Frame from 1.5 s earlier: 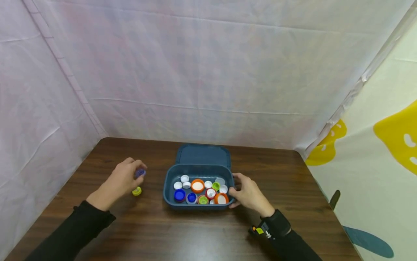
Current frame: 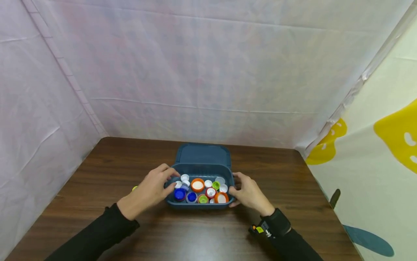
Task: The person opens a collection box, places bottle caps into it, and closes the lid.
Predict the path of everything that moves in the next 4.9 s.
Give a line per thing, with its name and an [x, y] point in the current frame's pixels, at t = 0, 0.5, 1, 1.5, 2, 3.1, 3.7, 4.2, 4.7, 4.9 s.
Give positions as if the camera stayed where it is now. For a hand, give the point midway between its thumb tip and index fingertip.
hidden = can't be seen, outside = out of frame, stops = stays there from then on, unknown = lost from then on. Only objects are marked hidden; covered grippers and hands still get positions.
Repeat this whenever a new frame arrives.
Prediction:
yellow bottle cap: [135, 188] [136, 189] [136, 189] [137, 190] [137, 191] [157, 175] [183, 179] [190, 190] stops
left hand: [176, 181] [165, 178] [152, 183] [142, 188] [140, 191] [159, 177] [185, 182] [190, 186] [184, 182] [180, 178]

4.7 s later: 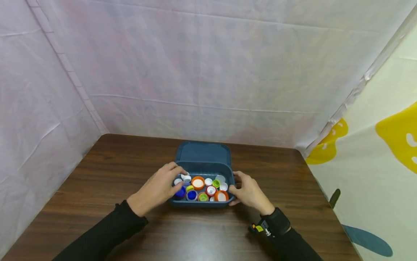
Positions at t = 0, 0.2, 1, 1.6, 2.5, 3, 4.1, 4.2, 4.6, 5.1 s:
yellow bottle cap: [190, 188] [190, 188] [190, 188] [189, 186] [189, 187] [199, 187] hidden hidden hidden hidden
dark blue plastic box: [199, 185] [199, 185] [199, 184] [198, 182] [204, 181] [208, 181] [198, 184] [198, 185] stops
left hand: [184, 180] [180, 176] [169, 174] [169, 171] [173, 171] [174, 171] [168, 174] stops
right hand: [227, 181] [227, 181] [228, 177] [228, 175] [232, 174] [234, 173] [226, 178] [226, 176] [231, 166] [230, 154]

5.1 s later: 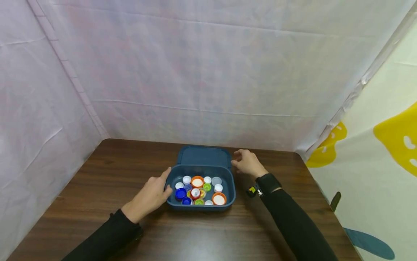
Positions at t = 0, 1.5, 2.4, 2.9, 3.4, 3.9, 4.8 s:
dark blue box lid: [205, 157] [208, 156] [213, 154] [214, 151] [203, 163] stops
left hand: [170, 177] [170, 177] [170, 180] [170, 170] [171, 158] [167, 162] [166, 167]
right hand: [231, 157] [232, 157] [238, 150] [241, 149] [234, 157] [233, 158] [236, 157]

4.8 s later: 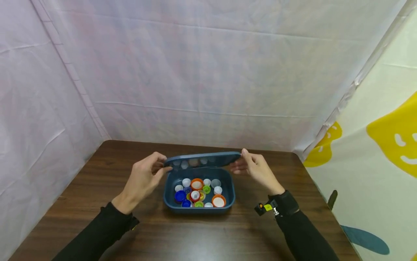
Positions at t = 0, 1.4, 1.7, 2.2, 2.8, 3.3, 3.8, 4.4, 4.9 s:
dark blue box lid: [203, 159] [199, 175] [199, 181] [200, 186] stops
left hand: [167, 166] [165, 168] [166, 173] [169, 177] [170, 178] [170, 178] [172, 176] [172, 174] [191, 180]
right hand: [235, 156] [229, 165] [228, 168] [228, 177] [227, 179] [227, 180] [226, 176] [225, 174] [210, 177]

